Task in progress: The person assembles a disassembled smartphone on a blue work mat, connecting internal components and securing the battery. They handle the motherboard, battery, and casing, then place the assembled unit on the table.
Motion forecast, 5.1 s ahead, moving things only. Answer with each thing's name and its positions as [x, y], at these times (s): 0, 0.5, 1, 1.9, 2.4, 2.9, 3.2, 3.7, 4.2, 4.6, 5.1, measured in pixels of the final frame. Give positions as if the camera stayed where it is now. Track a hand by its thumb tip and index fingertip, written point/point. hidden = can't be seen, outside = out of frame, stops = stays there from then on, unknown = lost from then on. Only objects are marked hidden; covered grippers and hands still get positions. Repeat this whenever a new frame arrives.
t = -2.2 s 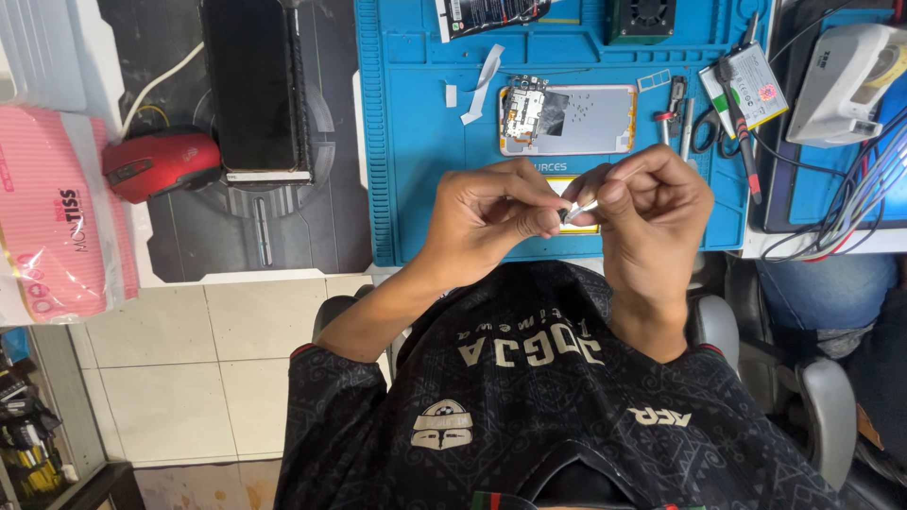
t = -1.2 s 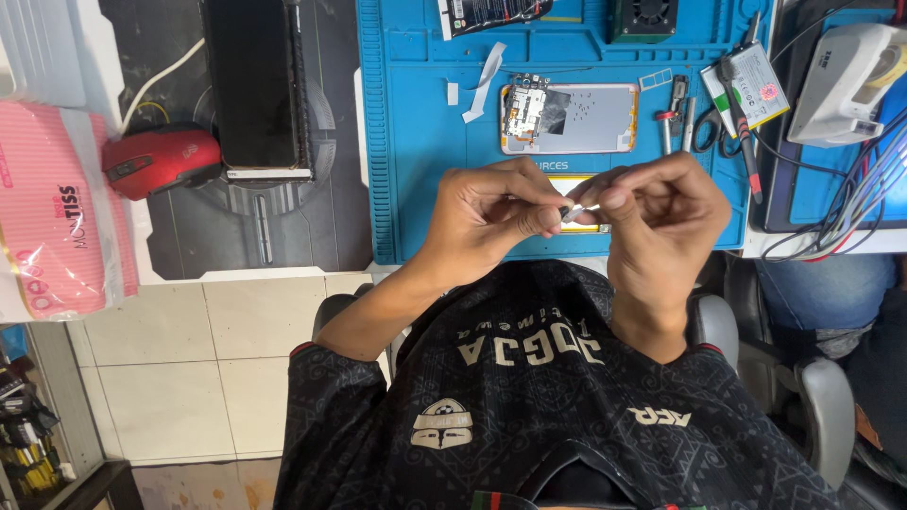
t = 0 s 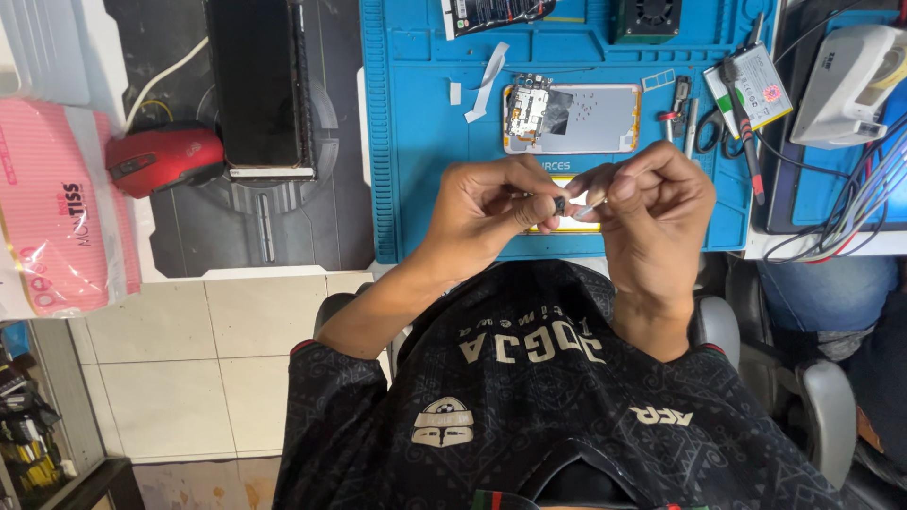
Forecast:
small black camera module: [560, 205] [554, 202] [551, 196] [435, 92] [440, 91] [446, 93] hidden hidden hidden hidden hidden
thin silver blade: [588, 208] [576, 198] [573, 190] hidden hidden hidden hidden hidden hidden hidden hidden
left hand: [552, 207]/[560, 201] [545, 205]/[551, 195] [544, 201]/[550, 191] [428, 99]/[436, 92] [435, 97]/[441, 88] [445, 103]/[448, 96] [498, 167]/[493, 163] [495, 165]/[487, 162] [493, 164]/[484, 161] [498, 176]/[490, 171] [497, 195]/[487, 187]
right hand: [616, 176]/[618, 184] [606, 172]/[610, 172] [596, 167]/[606, 169] [502, 204]/[511, 210] [502, 207]/[509, 215] [497, 210]/[509, 212] stops

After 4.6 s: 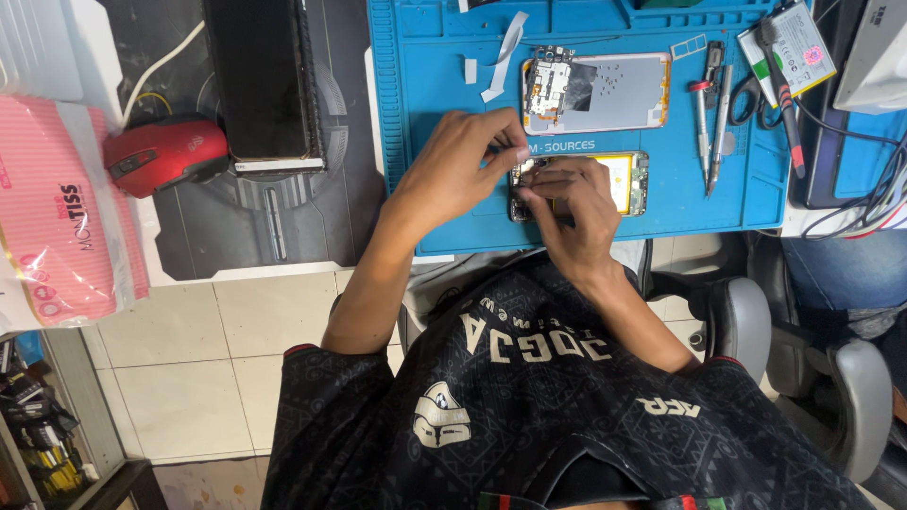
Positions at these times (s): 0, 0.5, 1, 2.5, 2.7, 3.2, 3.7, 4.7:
left hand: [528, 152]/[519, 147] [527, 172]/[516, 165] [526, 170]/[515, 164] [524, 169]/[515, 162] [523, 170]/[515, 163] [523, 168]/[515, 161] [523, 169]/[516, 162] [549, 171]/[557, 160]
right hand: [521, 189]/[535, 190] [525, 189]/[540, 191] [526, 186]/[541, 184] [518, 188]/[527, 184] [518, 189]/[525, 185] [530, 184]/[537, 181] [532, 186]/[538, 180] [613, 166]/[619, 155]

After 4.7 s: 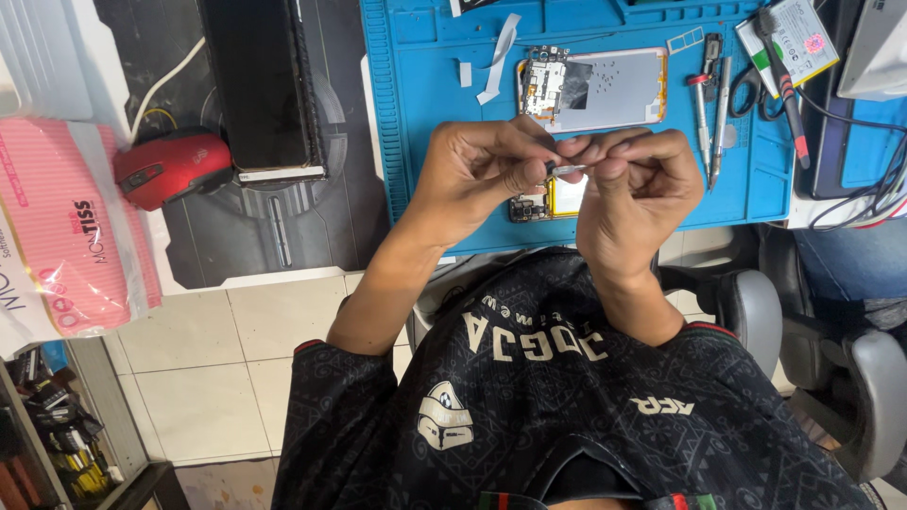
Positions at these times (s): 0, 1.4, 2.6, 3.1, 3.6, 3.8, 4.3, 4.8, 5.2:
small black camera module: [550, 169] [555, 165] [538, 197] [433, 208] [454, 182] [480, 146] [526, 164] [516, 155] [520, 148]
thin silver blade: [568, 170] [573, 162] [588, 188] hidden hidden hidden hidden hidden hidden
open phone chassis with yellow-edged battery: [570, 191] [570, 191] [570, 191] [570, 191] [570, 191] [570, 191] [570, 191] [592, 190] [671, 176]
left hand: [546, 172]/[554, 161] [546, 169]/[558, 161] [534, 197]/[539, 194] [432, 214]/[427, 202] [449, 188]/[448, 177] [478, 150]/[477, 139] [519, 166]/[520, 154] [508, 162]/[509, 151] [517, 162]/[521, 147]
right hand: [610, 165]/[617, 154] [610, 146]/[614, 140] [619, 163]/[615, 163] outside outside outside [632, 164]/[650, 130] [593, 223]/[593, 130] [618, 205]/[689, 118]

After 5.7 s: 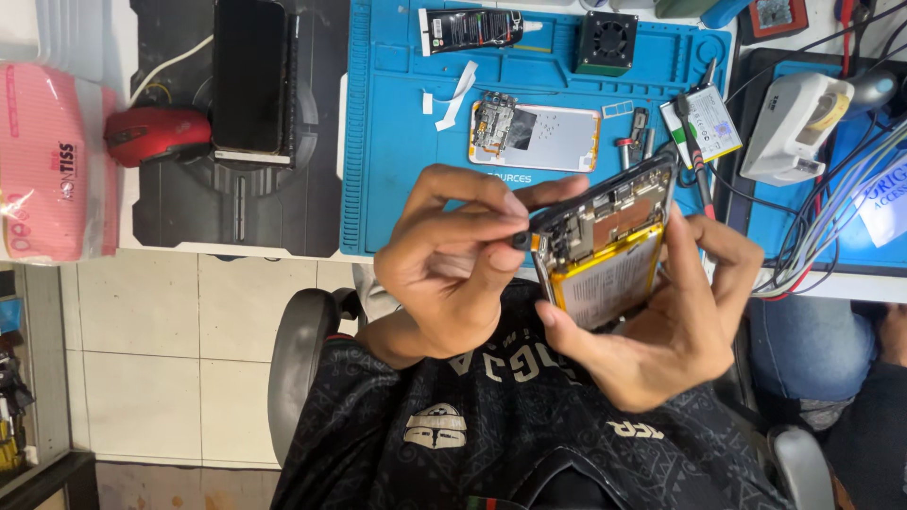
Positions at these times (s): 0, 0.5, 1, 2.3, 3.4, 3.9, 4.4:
small black camera module: [524, 241] [521, 215] [529, 120] hidden hidden hidden hidden
open phone chassis with yellow-edged battery: [602, 252] [610, 223] [586, 139] [575, 153] stops
left hand: [505, 250]/[517, 223] [509, 230]/[516, 200] [526, 132]/[526, 112] [551, 117]/[543, 110] [545, 119]/[544, 101] [542, 118]/[524, 70] [546, 127]/[534, 87]
right hand: [534, 307]/[671, 211] [538, 306]/[668, 193] [525, 206]/[626, 132] [555, 131]/[573, 118] [550, 131]/[565, 129] [549, 135]/[567, 128] [550, 140]/[564, 144]

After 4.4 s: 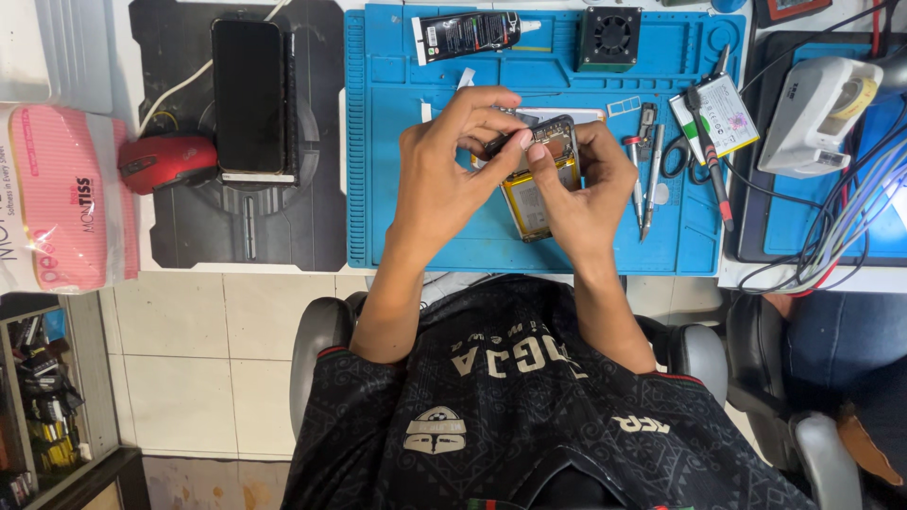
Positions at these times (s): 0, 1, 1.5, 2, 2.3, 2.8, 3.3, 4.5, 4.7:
open phone chassis with yellow-edged battery: [541, 177] [507, 209] [527, 225] [535, 234] [528, 231] [531, 227] [533, 229] [528, 222] [526, 222]
motherboard cover plate with black sheet: [495, 133] [495, 133] [495, 133] [495, 133] [497, 125] [603, 44] [520, 129] [500, 144] [500, 144]
left hand: [525, 137]/[510, 98] [472, 206]/[445, 198] [489, 230]/[483, 201] [484, 227]/[482, 203] [476, 229]/[471, 207] [479, 227]/[475, 207] [481, 229]/[476, 209] [486, 215]/[483, 191] [485, 215]/[481, 190]
right hand: [535, 146]/[550, 149] [480, 209]/[495, 194] [503, 232]/[512, 212] [518, 142]/[523, 120] [502, 153]/[510, 95] [647, 27]/[667, 14] [530, 111]/[528, 91] [506, 251]/[508, 187] [507, 246]/[509, 188]

